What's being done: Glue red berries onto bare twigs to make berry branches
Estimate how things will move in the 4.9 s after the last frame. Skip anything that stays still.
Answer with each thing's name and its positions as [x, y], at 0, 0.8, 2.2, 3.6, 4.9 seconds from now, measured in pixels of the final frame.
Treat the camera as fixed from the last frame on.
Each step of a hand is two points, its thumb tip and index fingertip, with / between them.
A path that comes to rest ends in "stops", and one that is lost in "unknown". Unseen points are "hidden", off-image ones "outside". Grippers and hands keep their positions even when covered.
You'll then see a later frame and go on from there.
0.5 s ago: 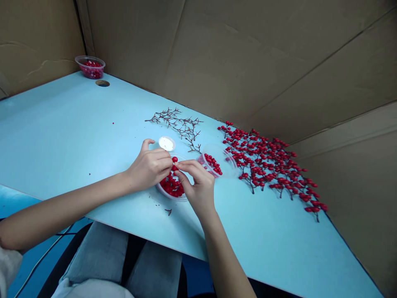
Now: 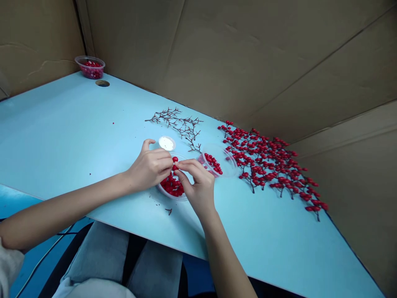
twig with red berries: [171, 166] [173, 163] [173, 160] [175, 157] [163, 162]
left hand: [171, 162]/[167, 170] [172, 161]/[169, 167] [171, 159]/[171, 162] [171, 156]/[171, 150] [172, 157]/[165, 162]
right hand: [177, 168]/[173, 168] [179, 169]/[176, 168] [204, 163]/[198, 159] [191, 164]/[189, 169] [179, 172]/[177, 170]

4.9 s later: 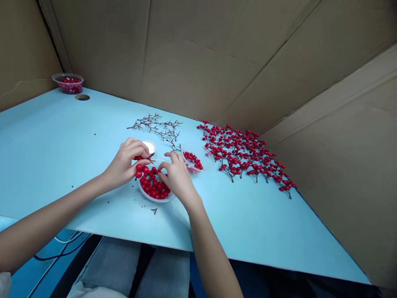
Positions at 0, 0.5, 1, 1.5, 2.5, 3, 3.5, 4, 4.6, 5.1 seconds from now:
twig with red berries: [142, 164] [143, 167] [144, 168] [145, 169] [145, 171] [146, 171] [146, 171] [146, 172] [144, 165] [146, 169]
left hand: [149, 158]/[144, 163] [151, 160]/[143, 166] [151, 161]/[143, 166] [151, 160]/[145, 167] [152, 162]/[144, 169] [153, 163]/[145, 170] [154, 164]/[145, 171] [155, 164]/[146, 170] [152, 159]/[145, 164] [155, 164]/[146, 170]

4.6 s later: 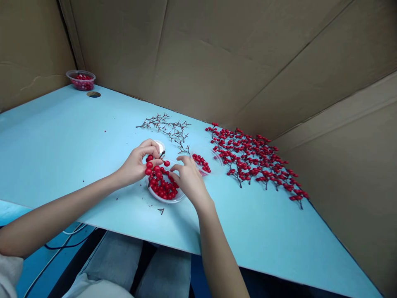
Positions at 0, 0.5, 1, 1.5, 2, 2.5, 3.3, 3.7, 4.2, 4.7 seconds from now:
twig with red berries: [154, 165] [156, 169] [156, 172] [156, 173] [157, 175] [158, 177] [158, 180] [154, 162] stops
red berry: hidden [175, 168] [171, 166] [172, 167] [172, 167] [171, 172] [170, 175] hidden hidden hidden
left hand: [162, 159]/[155, 163] [165, 164]/[156, 169] [165, 168]/[156, 172] [165, 168]/[157, 172] [167, 168]/[158, 172] [168, 171]/[158, 176] [167, 175]/[158, 180] [161, 159]/[155, 164] [160, 154]/[154, 160] [159, 156]/[155, 160]
right hand: [172, 171]/[170, 171] [176, 170]/[174, 168] [174, 167]/[166, 162] [172, 167]/[164, 160] [172, 167]/[167, 159] [170, 173]/[167, 164] [169, 177]/[168, 173] [179, 163]/[173, 161] [169, 169]/[166, 171] [170, 180]/[167, 183]

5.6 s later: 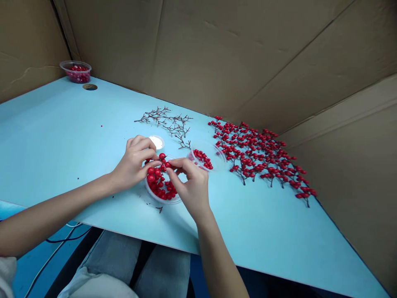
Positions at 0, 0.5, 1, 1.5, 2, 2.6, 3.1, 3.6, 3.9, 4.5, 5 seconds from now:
twig with red berries: [155, 167] [154, 169] [154, 172] [155, 173] [155, 174] [157, 175] [157, 174] [156, 172] [158, 176] [138, 142] [76, 104]
red berry: [167, 165] [169, 166] [169, 168] [168, 169] [168, 168] [168, 167] [166, 167] [166, 167] [167, 168] [172, 156] [111, 71]
left hand: [161, 159]/[154, 164] [161, 160]/[154, 167] [161, 160]/[154, 169] [162, 162]/[154, 171] [163, 163]/[158, 171] [160, 163]/[157, 171] [160, 163]/[157, 169] [159, 165]/[155, 171] [160, 165]/[158, 169] [137, 137]/[136, 142] [80, 98]/[77, 103]
right hand: [169, 167]/[167, 167] [169, 169]/[169, 167] [169, 168]/[169, 169] [168, 169]/[169, 169] [169, 168]/[169, 168] [167, 167]/[168, 168] [165, 168]/[168, 162] [166, 168]/[163, 164] [166, 168]/[165, 168] [171, 156]/[169, 152] [111, 71]/[111, 72]

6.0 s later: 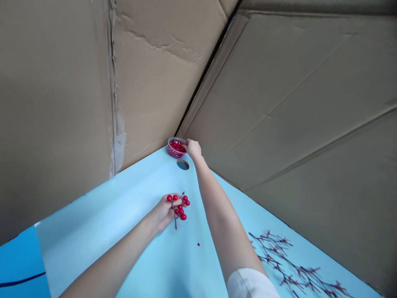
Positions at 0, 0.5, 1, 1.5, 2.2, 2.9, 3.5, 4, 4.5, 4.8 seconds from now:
twig with red berries: [178, 207] [175, 207] [167, 226] [176, 294] hidden hidden hidden hidden hidden hidden
left hand: [187, 201]/[179, 203] [182, 201]/[177, 201] [170, 218]/[173, 227] [182, 283]/[178, 291] unknown
right hand: [183, 146]/[185, 143] [240, 144]/[234, 150] unknown

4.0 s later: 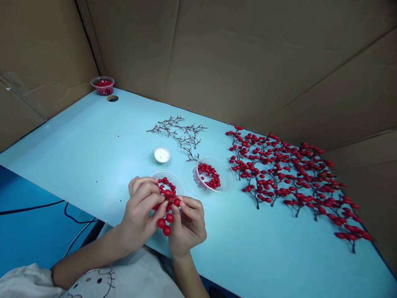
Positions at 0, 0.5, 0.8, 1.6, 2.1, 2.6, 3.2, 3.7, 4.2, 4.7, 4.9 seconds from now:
twig with red berries: [166, 212] [168, 211] [169, 210] [162, 208] [161, 214] [161, 215] [161, 219] [161, 223] [163, 223] [165, 222] [166, 221]
red berry: [177, 202] [179, 201] [178, 200] [176, 202] [171, 207] [172, 206] [171, 208] [172, 211] stops
left hand: [163, 196]/[164, 204] [165, 196]/[168, 203] [165, 195]/[168, 205] [162, 195]/[165, 197] [158, 198]/[160, 207] [158, 199]/[161, 210] [157, 201]/[160, 214] [159, 204]/[160, 219] [160, 205]/[162, 220] [163, 205]/[165, 220] [164, 205]/[166, 219]
right hand: [174, 203]/[178, 202] [175, 204]/[180, 202] [174, 202]/[179, 200] [173, 202]/[177, 200] [169, 207]/[173, 207] [169, 206]/[173, 206] [169, 209]/[172, 208] [170, 212]/[173, 210] [173, 214]/[174, 213] stops

